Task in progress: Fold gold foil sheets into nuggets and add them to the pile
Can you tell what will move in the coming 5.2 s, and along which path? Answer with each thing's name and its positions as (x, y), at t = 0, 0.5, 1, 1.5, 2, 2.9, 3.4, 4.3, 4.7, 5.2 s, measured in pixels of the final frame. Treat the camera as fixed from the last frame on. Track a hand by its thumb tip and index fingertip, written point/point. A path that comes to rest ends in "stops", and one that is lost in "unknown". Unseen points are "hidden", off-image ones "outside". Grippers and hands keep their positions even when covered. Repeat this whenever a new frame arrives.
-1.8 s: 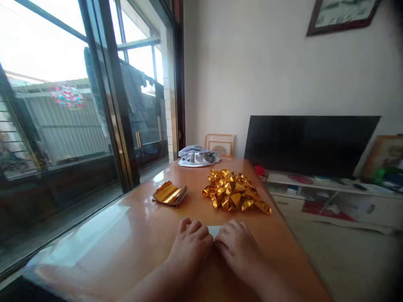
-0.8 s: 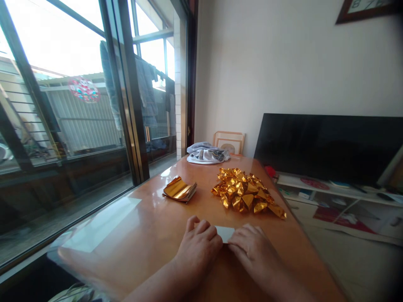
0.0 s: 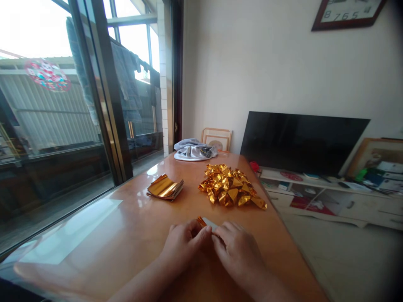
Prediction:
gold foil sheet with white backing: (208, 225) (211, 236) (209, 249) (210, 253) (211, 255) (212, 252) (211, 244) (209, 238) (208, 241) (209, 242)
left hand: (209, 231)/(203, 240) (203, 228)/(201, 233) (205, 224)/(208, 227) (199, 232)/(204, 233) (203, 244)/(206, 247) (216, 275)/(206, 248) (215, 251)/(206, 251) (207, 241)/(204, 240) (206, 246)/(206, 240) (204, 244)/(204, 246)
right hand: (218, 235)/(216, 243) (224, 225)/(219, 220) (218, 234)/(216, 221) (223, 243)/(220, 223) (229, 239)/(225, 230) (231, 270)/(225, 254) (228, 253)/(225, 255) (217, 256)/(209, 245) (218, 276)/(211, 253) (217, 277)/(213, 251)

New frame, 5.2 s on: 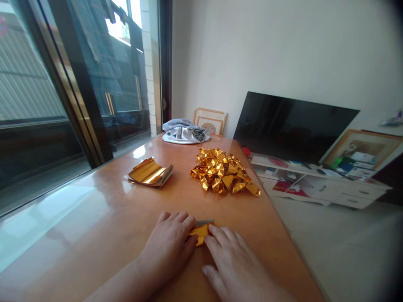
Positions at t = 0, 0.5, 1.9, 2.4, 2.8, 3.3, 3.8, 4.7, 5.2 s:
left hand: (195, 236)/(194, 237) (194, 236)/(194, 239) (196, 259)/(203, 249) (194, 255)/(201, 248) (191, 255)/(201, 250) (192, 255)/(199, 252) (190, 255)/(196, 253) (193, 249)/(194, 258) (197, 237)/(191, 241)
right hand: (208, 268)/(204, 242) (206, 268)/(205, 240) (206, 264)/(205, 240) (204, 265)/(205, 241) (204, 265)/(205, 240) (208, 263)/(207, 239) (206, 264)/(206, 240) (202, 278)/(207, 236) outside/(206, 232)

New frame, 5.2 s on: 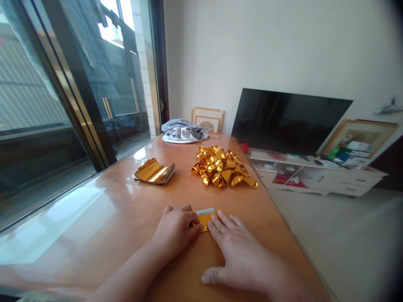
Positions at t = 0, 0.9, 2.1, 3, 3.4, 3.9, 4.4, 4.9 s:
left hand: (201, 225)/(196, 230) (202, 226)/(204, 225) (190, 227)/(197, 228) (192, 225)/(202, 222) (191, 226)/(201, 223) (192, 228)/(199, 224) (191, 229)/(198, 227) (190, 230)/(198, 229)
right hand: (204, 284)/(209, 221) (216, 275)/(220, 223) (217, 246)/(206, 230) (213, 249)/(193, 232) (213, 252)/(193, 235) (205, 223)/(209, 222) unknown

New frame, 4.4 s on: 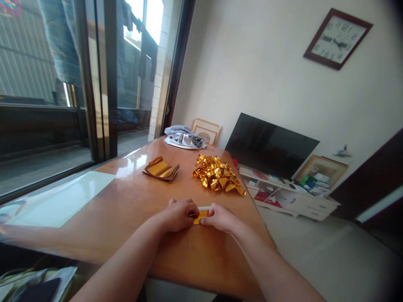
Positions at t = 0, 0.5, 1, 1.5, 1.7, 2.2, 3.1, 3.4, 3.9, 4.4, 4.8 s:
left hand: (193, 220)/(198, 220) (192, 221)/(198, 222) (191, 220)/(198, 220) (190, 222)/(195, 217) (190, 225)/(195, 219) (192, 221)/(195, 220) (191, 212)/(189, 214) (191, 212)/(188, 214) (188, 211)/(188, 214) stops

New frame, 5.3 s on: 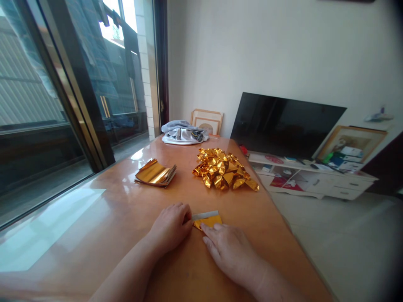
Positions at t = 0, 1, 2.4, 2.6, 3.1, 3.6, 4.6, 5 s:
left hand: (189, 221)/(188, 222) (195, 227)/(206, 227) (190, 228)/(195, 217) (187, 226)/(192, 215) (182, 222)/(188, 209) (179, 220)/(184, 207) (202, 222)/(202, 224) (206, 233)/(206, 231)
right hand: (207, 238)/(200, 227) (208, 245)/(201, 235) (211, 243)/(206, 240) (210, 241)/(205, 238) (210, 241)/(205, 240) (210, 241)/(205, 239) (211, 241)/(208, 246) (223, 222)/(223, 229)

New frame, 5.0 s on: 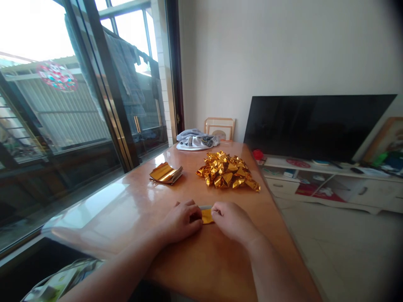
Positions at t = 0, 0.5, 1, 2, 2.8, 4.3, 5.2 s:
right hand: (216, 214)/(216, 222) (222, 222)/(217, 216) (220, 219)/(214, 220) (213, 211)/(214, 215) (208, 209)/(212, 213) (215, 210)/(217, 210) (214, 212)/(216, 210)

